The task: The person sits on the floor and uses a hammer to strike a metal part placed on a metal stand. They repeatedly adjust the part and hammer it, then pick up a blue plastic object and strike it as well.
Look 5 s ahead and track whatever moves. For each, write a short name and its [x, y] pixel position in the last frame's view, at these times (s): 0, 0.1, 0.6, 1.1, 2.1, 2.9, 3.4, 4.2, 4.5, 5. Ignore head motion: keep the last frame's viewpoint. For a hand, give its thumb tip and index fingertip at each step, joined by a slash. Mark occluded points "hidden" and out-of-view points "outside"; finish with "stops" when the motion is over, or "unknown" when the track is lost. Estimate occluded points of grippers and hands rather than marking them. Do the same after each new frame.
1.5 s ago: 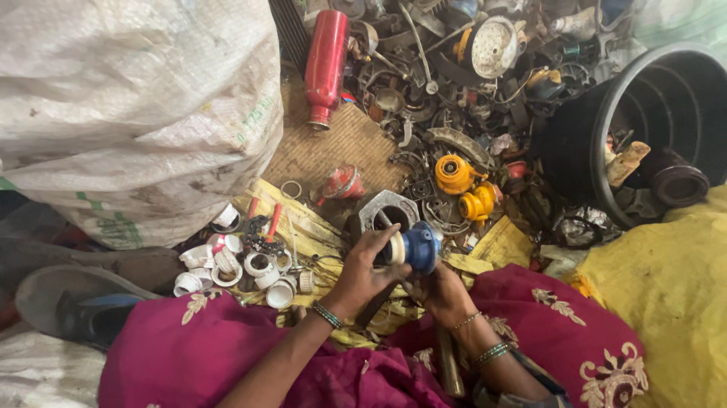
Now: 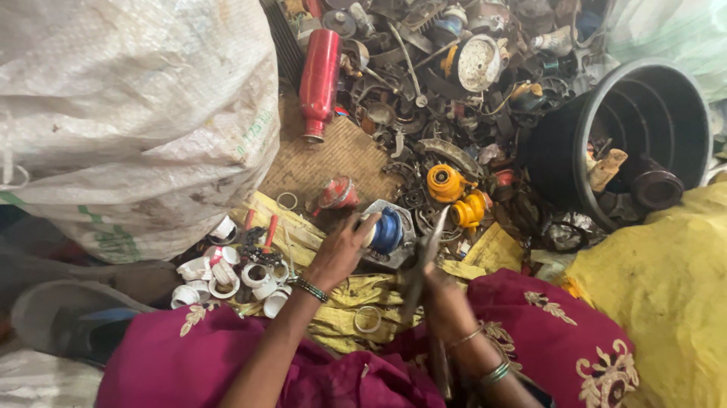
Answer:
blue fitting with cream collar: [383, 230] [383, 231] [387, 234] [389, 235] [388, 232] [385, 231] [364, 221] [378, 232] stops
wooden-handled hammer: [440, 346] [440, 346] [440, 346] [430, 312] [616, 309] [571, 274] [415, 338] stops
long metal pliers: [423, 263] [464, 244] [494, 261] stops
round blue cap: hidden hidden hidden hidden hidden [440, 225] [440, 225] [438, 220] [437, 226] [379, 227]
left hand: [377, 247]/[384, 203] [378, 249]/[381, 203] [384, 254]/[379, 207] [385, 253]/[383, 205] [381, 248]/[381, 207] [382, 247]/[378, 205] [347, 196]/[356, 189] [383, 232]/[374, 208] [391, 243]/[382, 215] [373, 238]/[377, 238]
right hand: [429, 259]/[411, 263] [467, 241]/[451, 240] [463, 259]/[455, 264] [416, 301]/[425, 299] [601, 314]/[557, 268] [550, 291]/[523, 273] [417, 304]/[406, 325] [443, 241]/[431, 211] [438, 219]/[435, 217] [400, 237]/[400, 210]

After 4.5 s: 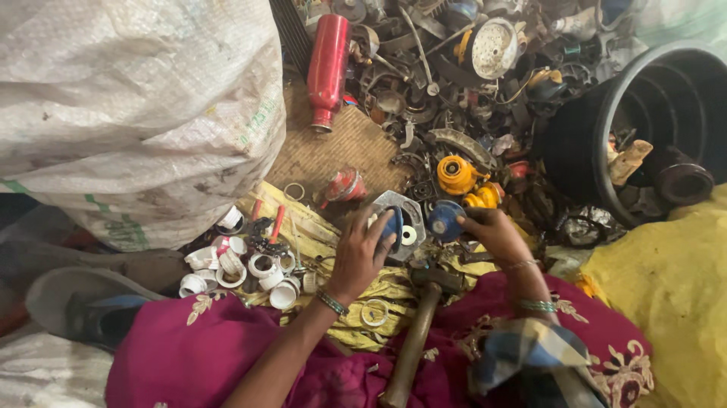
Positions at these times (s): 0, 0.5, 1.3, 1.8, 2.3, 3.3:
round blue cap: [445, 220] [385, 220] [367, 215] [361, 214] [348, 212] hidden
small white washer: [408, 236] [408, 236] [432, 214] hidden hidden hidden
left hand: [398, 236]/[389, 208] [380, 231]/[384, 230] [362, 220]/[368, 222] [358, 216]/[362, 219] [346, 209]/[351, 212] outside
right hand: [447, 213]/[444, 210] [407, 230]/[408, 202] [428, 204]/[422, 193] [426, 235]/[435, 231] [417, 215]/[419, 196] [424, 228]/[419, 204]

